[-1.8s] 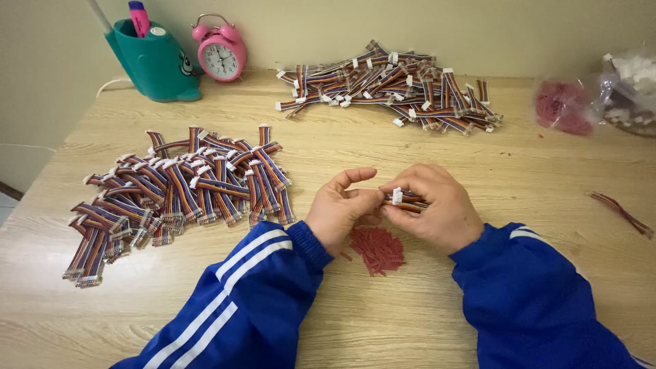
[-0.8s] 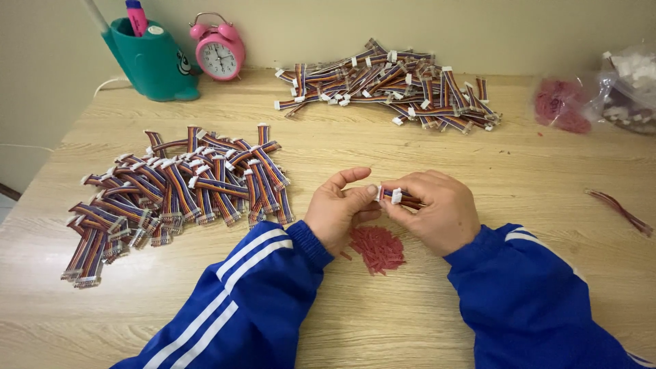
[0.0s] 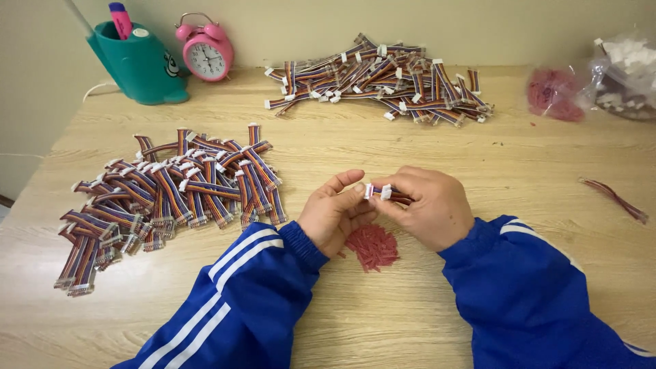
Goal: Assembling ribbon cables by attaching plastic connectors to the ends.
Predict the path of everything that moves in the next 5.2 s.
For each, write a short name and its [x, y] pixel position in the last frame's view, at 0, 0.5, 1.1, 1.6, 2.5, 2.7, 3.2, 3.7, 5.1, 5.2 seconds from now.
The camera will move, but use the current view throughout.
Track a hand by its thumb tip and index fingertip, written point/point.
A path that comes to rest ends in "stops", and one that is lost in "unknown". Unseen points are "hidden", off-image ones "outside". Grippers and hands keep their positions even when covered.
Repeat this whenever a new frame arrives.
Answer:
multicolored ribbon cable with white connector: [400, 196] [397, 195] [398, 199] [416, 181] [405, 197] [406, 198] [407, 194] [400, 199] [408, 194] [407, 195]
left hand: [363, 187]/[361, 175] [366, 183]/[364, 173] [367, 185]/[367, 173] [358, 180]/[360, 171] [371, 187]/[374, 176] [372, 188]/[376, 179] [367, 182]/[372, 172] [367, 185]/[368, 176] [371, 187]/[374, 175] [370, 188]/[374, 176]
right hand: [374, 198]/[374, 183] [376, 194]/[369, 179] [376, 195]/[365, 181] [390, 190]/[401, 163] [392, 191]/[396, 199] [390, 191]/[395, 202] [392, 189]/[398, 197] [387, 194]/[391, 203] [394, 189]/[394, 199] [392, 190]/[392, 200]

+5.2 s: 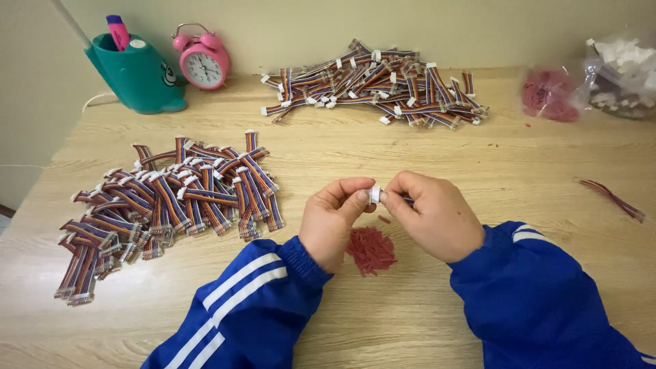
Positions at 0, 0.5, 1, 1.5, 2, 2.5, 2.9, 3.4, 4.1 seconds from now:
multicolored ribbon cable with white connector: [369, 194] [371, 195] [378, 188] [383, 172] [388, 179] [376, 188] [370, 182] [274, 167] [275, 167]
multicolored ribbon cable with white connector: [403, 199] [405, 198] [399, 200] [421, 168] [436, 166] [420, 176] stops
left hand: [367, 193]/[370, 181] [370, 193]/[371, 178] [364, 187]/[364, 171] [348, 174]/[353, 162] [354, 176]/[355, 164] [349, 190]/[355, 173] [334, 178]/[342, 167] [251, 149]/[254, 147] [282, 121]/[277, 107]
right hand: [387, 194]/[388, 204] [391, 197]/[393, 204] [386, 194]/[387, 203] [388, 181]/[408, 146] [409, 162]/[416, 176] [396, 175]/[404, 183] [394, 169]/[399, 182] [402, 180]/[413, 180] [404, 178]/[423, 189]

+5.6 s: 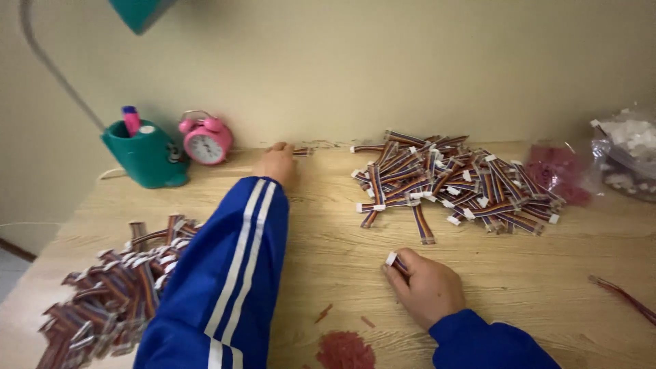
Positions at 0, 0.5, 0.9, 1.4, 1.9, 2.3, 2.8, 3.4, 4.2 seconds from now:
multicolored ribbon cable with white connector: [401, 268] [398, 267] [418, 262] [399, 284] [430, 284] [419, 286] [424, 292] [428, 293] [376, 320]
multicolored ribbon cable with white connector: [299, 152] [314, 169] [345, 229] [366, 294] [376, 291] [373, 292] [372, 293] [373, 286] [349, 250]
left hand: [292, 162]/[291, 154] [316, 169]/[310, 169] [348, 234]/[351, 224] [355, 308]/[357, 298] [351, 300]/[355, 287] [349, 297]/[354, 287] [346, 291]/[353, 276] [325, 272]/[350, 275] [316, 267]/[315, 246]
right hand: [387, 267]/[398, 275] [383, 266]/[395, 276] [395, 252]/[403, 262] [375, 284]/[380, 291] [404, 267]/[405, 288] [394, 277]/[404, 299] [391, 277]/[398, 292] [397, 282]/[396, 278] [366, 324]/[367, 321]

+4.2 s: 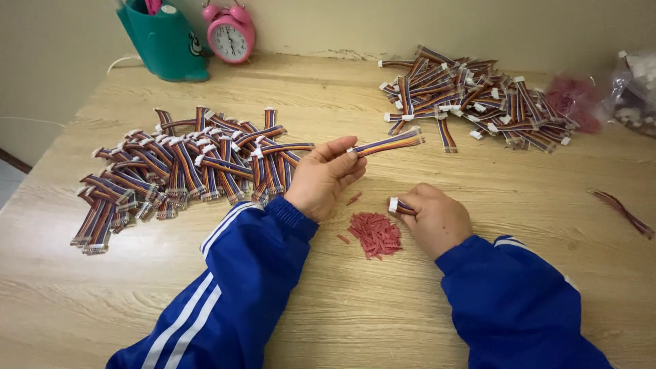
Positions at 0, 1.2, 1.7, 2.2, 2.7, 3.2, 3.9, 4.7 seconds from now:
multicolored ribbon cable with white connector: [405, 208] [434, 184] [431, 186] [426, 190] [421, 198] [431, 195] stops
multicolored ribbon cable with white connector: [387, 144] [397, 159] [399, 174] [402, 182] [397, 184] [403, 183] [404, 187] [401, 189]
left hand: [355, 156]/[352, 140] [366, 164]/[365, 149] [384, 173]/[384, 158] [397, 184]/[391, 167] [398, 191]/[396, 174] [398, 189]/[387, 167] [393, 184]/[385, 168] [399, 187]/[388, 170]
right hand: [395, 211]/[395, 209] [412, 183]/[411, 180] [409, 197]/[412, 173] [410, 194]/[414, 179] [402, 201]/[403, 185] [403, 193]/[409, 178] [401, 195]/[406, 179] [403, 200]/[411, 184]

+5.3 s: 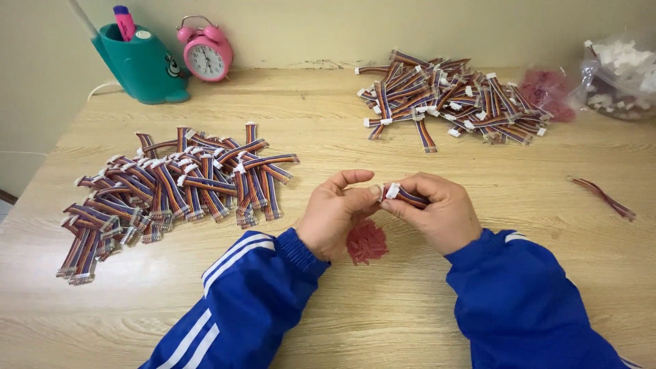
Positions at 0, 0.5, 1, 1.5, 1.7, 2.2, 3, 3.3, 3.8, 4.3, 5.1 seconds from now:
left hand: [379, 190]/[370, 176] [383, 190]/[379, 180] [378, 185]/[376, 174] [371, 182]/[373, 170] [374, 187]/[379, 175] [377, 193]/[381, 184] [378, 188]/[382, 177] [375, 189]/[378, 179] [376, 192]/[379, 181] [372, 185]/[376, 175] [379, 191]/[382, 180]
right hand: [381, 202]/[387, 190] [383, 198]/[387, 185] [380, 194]/[384, 180] [401, 189]/[398, 192] [397, 193]/[399, 201] [397, 195]/[399, 206] [399, 192]/[399, 204] [396, 197]/[399, 207] [398, 197]/[399, 211] stops

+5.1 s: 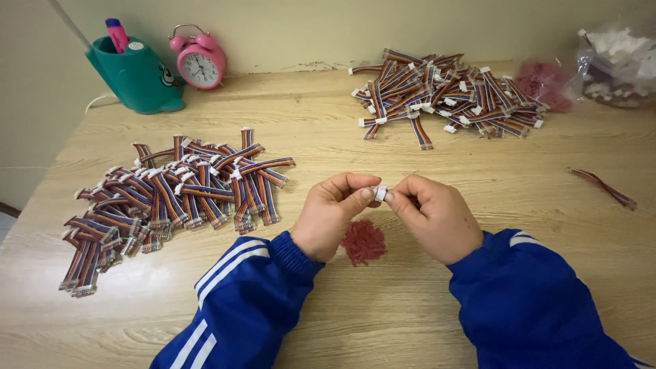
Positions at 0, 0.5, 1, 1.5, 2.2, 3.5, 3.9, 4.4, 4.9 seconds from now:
multicolored ribbon cable with white connector: [404, 199] [409, 175] [450, 160] [415, 165] [421, 148] [398, 106] [386, 136] [391, 149] [393, 156]
multicolored ribbon cable with white connector: [374, 192] [347, 160] [277, 144] [345, 157] [304, 140] [245, 153] stops
multicolored ribbon cable with white connector: [420, 131] [420, 131] [420, 131] [420, 131] [420, 131] hidden [363, 164] [365, 165] [358, 157]
left hand: [375, 190]/[377, 179] [323, 154]/[324, 141] [247, 138]/[248, 128] [311, 155]/[315, 142] [269, 139]/[272, 126] [312, 150]/[313, 129] [353, 158]/[346, 132] [356, 162]/[356, 152] [330, 148]/[340, 144]
right hand: [397, 192]/[394, 204] [413, 176]/[411, 185] [433, 159]/[440, 166] [392, 163]/[393, 162] [399, 146]/[406, 149] [402, 115]/[395, 97] [369, 138]/[357, 129] [367, 149]/[361, 140] [366, 163]/[369, 169]

